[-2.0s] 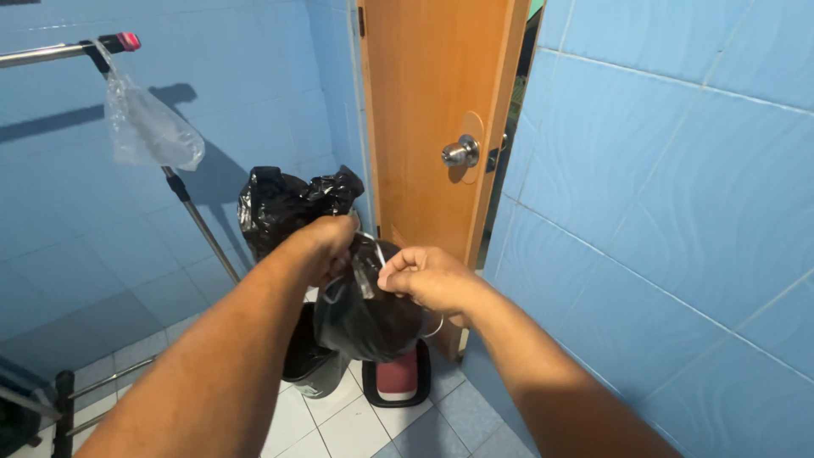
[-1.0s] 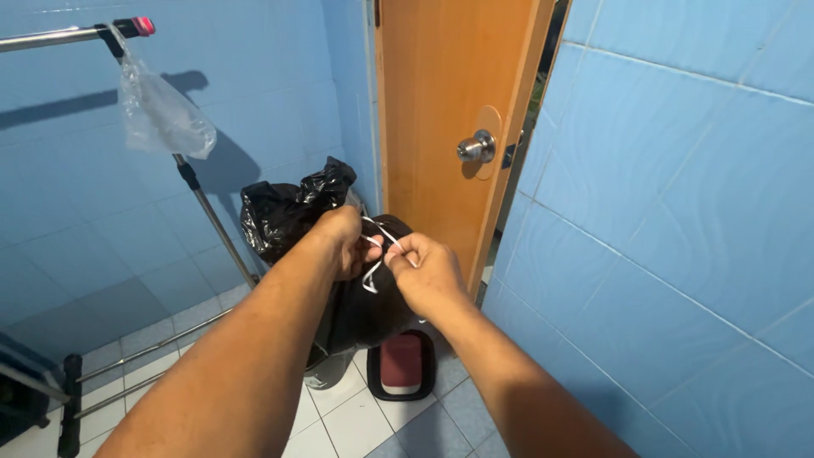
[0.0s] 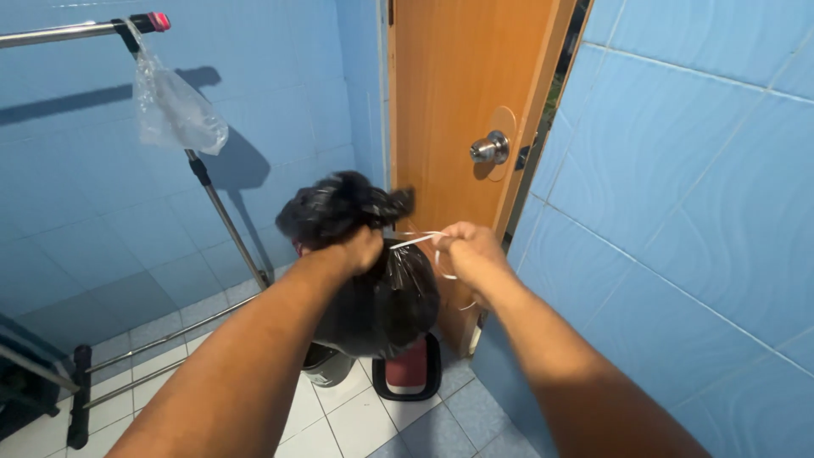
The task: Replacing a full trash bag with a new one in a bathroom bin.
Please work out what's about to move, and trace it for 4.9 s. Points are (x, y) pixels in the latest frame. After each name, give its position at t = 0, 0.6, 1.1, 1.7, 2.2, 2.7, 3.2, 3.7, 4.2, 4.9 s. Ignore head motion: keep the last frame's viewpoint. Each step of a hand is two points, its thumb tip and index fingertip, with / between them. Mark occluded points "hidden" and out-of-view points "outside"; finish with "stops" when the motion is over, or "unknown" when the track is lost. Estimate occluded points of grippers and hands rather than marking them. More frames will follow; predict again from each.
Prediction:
full black trash bag: (371, 277) (387, 289) (389, 298) (387, 296) (364, 268) (363, 283) (352, 293) (362, 283) (396, 298) (448, 326)
white tie string: (417, 240) (433, 249) (421, 246) (429, 241) (427, 245) (420, 248) (409, 258) (396, 270) (422, 267) (453, 263)
left hand: (373, 216)/(379, 251) (409, 237)/(416, 254) (412, 223)/(438, 245) (407, 221)/(426, 239) (381, 225)/(373, 219) (356, 239)/(358, 236) (368, 248)/(351, 275) (379, 234)/(367, 256) (407, 253)/(412, 261) (454, 283)/(460, 296)
right hand: (435, 239)/(435, 244) (451, 241)/(452, 246) (446, 233)/(439, 233) (443, 243)/(446, 240) (446, 246)/(457, 259) (449, 247)/(455, 255) (454, 251)/(456, 257) (418, 280)/(414, 282) (392, 263)/(391, 270) (458, 238)/(460, 248)

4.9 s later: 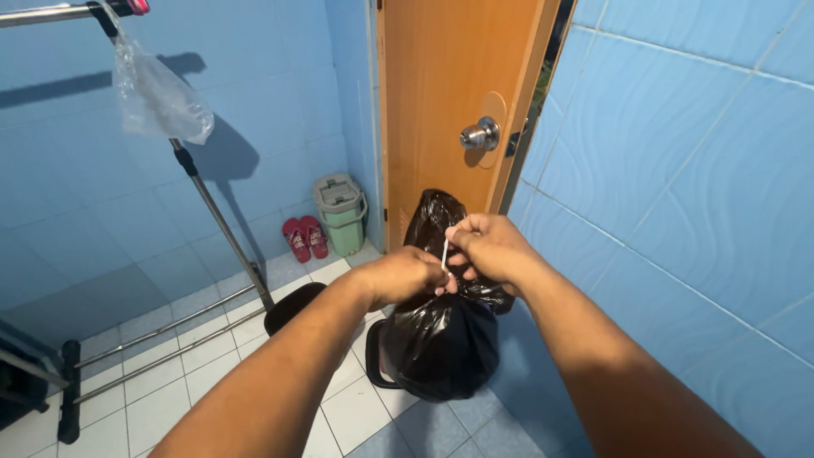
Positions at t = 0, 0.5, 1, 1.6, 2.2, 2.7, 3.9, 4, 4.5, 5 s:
full black trash bag: (440, 321) (423, 305) (423, 322) (416, 307) (414, 336) (427, 306) (435, 313) (437, 313) (422, 308) (431, 296)
white tie string: (445, 257) (452, 241) (437, 258) (422, 256) (426, 262) (437, 262) (437, 255) (435, 251) (426, 244) (426, 249)
left hand: (446, 278)/(452, 290) (441, 264)/(445, 279) (429, 261)/(431, 273) (416, 263)/(406, 280) (426, 266)/(402, 280) (433, 239)/(407, 256) (430, 231)/(429, 242) (427, 229)/(427, 239) (418, 223)/(417, 234) (417, 234)/(411, 249)
right hand: (450, 231)/(452, 241) (463, 251)/(454, 242) (433, 276)/(429, 275) (429, 267)/(427, 271) (442, 263)/(442, 262) (450, 236)/(445, 236) (447, 240)/(456, 231) (444, 239)/(450, 230) (438, 244)/(428, 234) (442, 243)/(439, 239)

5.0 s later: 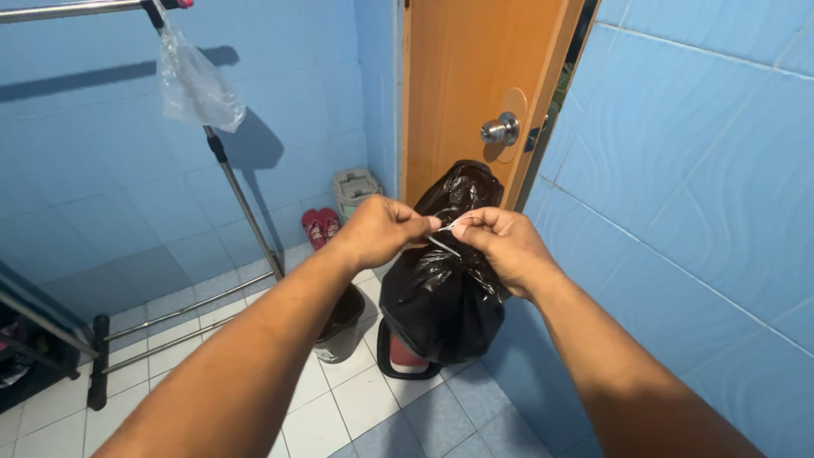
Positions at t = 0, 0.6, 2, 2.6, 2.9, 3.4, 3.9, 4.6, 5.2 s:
full black trash bag: (445, 280) (441, 264) (466, 284) (459, 300) (459, 292) (453, 292) (473, 306) (454, 287) (446, 301)
white tie string: (443, 235) (451, 234) (459, 218) (454, 216) (454, 224) (454, 215) (460, 229) (453, 215) (448, 237)
left hand: (435, 219)/(428, 234) (409, 220)/(389, 241) (447, 230)/(458, 220) (440, 232)/(445, 241) (414, 218)/(416, 223) (432, 233)/(445, 190) (440, 252)/(448, 232) (448, 231)/(453, 240) (441, 236)/(448, 244)
right hand: (459, 229)/(456, 226) (502, 218)/(499, 217) (478, 186)/(477, 186) (465, 184)/(464, 186) (467, 185)/(466, 188) (464, 179)/(462, 181) (471, 193)/(470, 195) (456, 179)/(456, 179) (467, 225)/(461, 216)

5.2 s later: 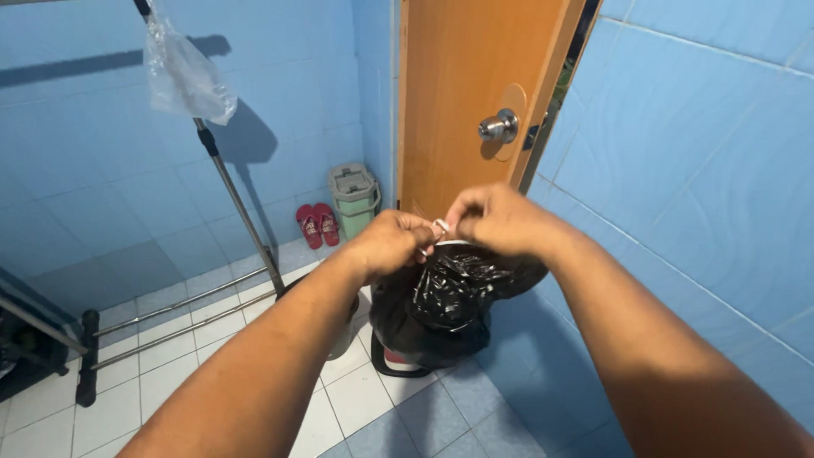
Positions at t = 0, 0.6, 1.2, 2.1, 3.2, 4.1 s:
full black trash bag: (440, 299) (444, 305) (448, 310) (455, 308) (457, 334) (444, 312)
white tie string: (443, 234) (447, 233) (435, 240) (450, 236) (457, 228) (446, 214)
left hand: (436, 234)/(443, 242) (439, 231)/(439, 242) (428, 221)/(430, 238) (441, 214)/(443, 228) (450, 216)/(455, 222) (434, 207)/(441, 210)
right hand: (462, 222)/(457, 213) (452, 235)/(451, 236) (441, 225)/(438, 224) (457, 211)/(450, 207) (463, 215)/(462, 210) (459, 206)/(464, 199)

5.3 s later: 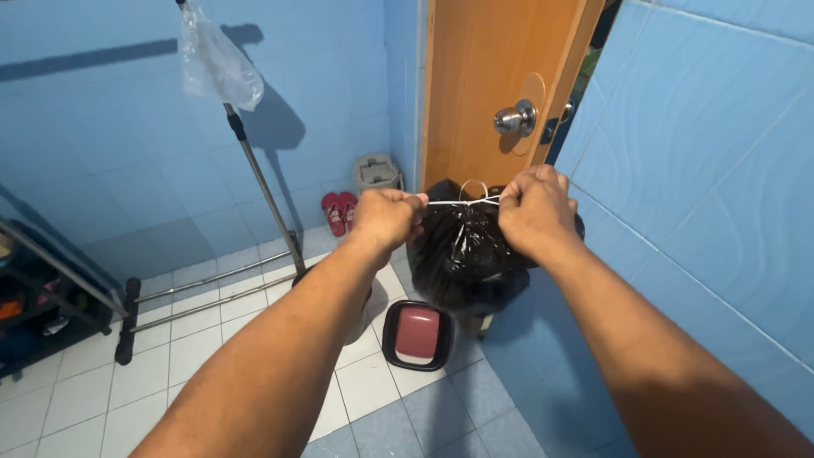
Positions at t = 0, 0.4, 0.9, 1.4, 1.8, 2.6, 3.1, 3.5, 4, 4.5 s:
full black trash bag: (471, 252) (472, 273) (507, 307) (559, 357) outside outside outside outside outside outside
white tie string: (468, 201) (472, 224) (500, 273) (573, 318) (637, 423) outside outside outside outside outside
left hand: (426, 197)/(424, 210) (439, 213)/(436, 224) (487, 256)/(481, 265) (567, 297)/(557, 305) (631, 399)/(611, 402) outside outside outside outside outside
right hand: (505, 198)/(505, 202) (510, 211)/(507, 215) (522, 265)/(518, 270) (594, 318)/(593, 327) (664, 431)/(662, 442) outside outside outside outside outside

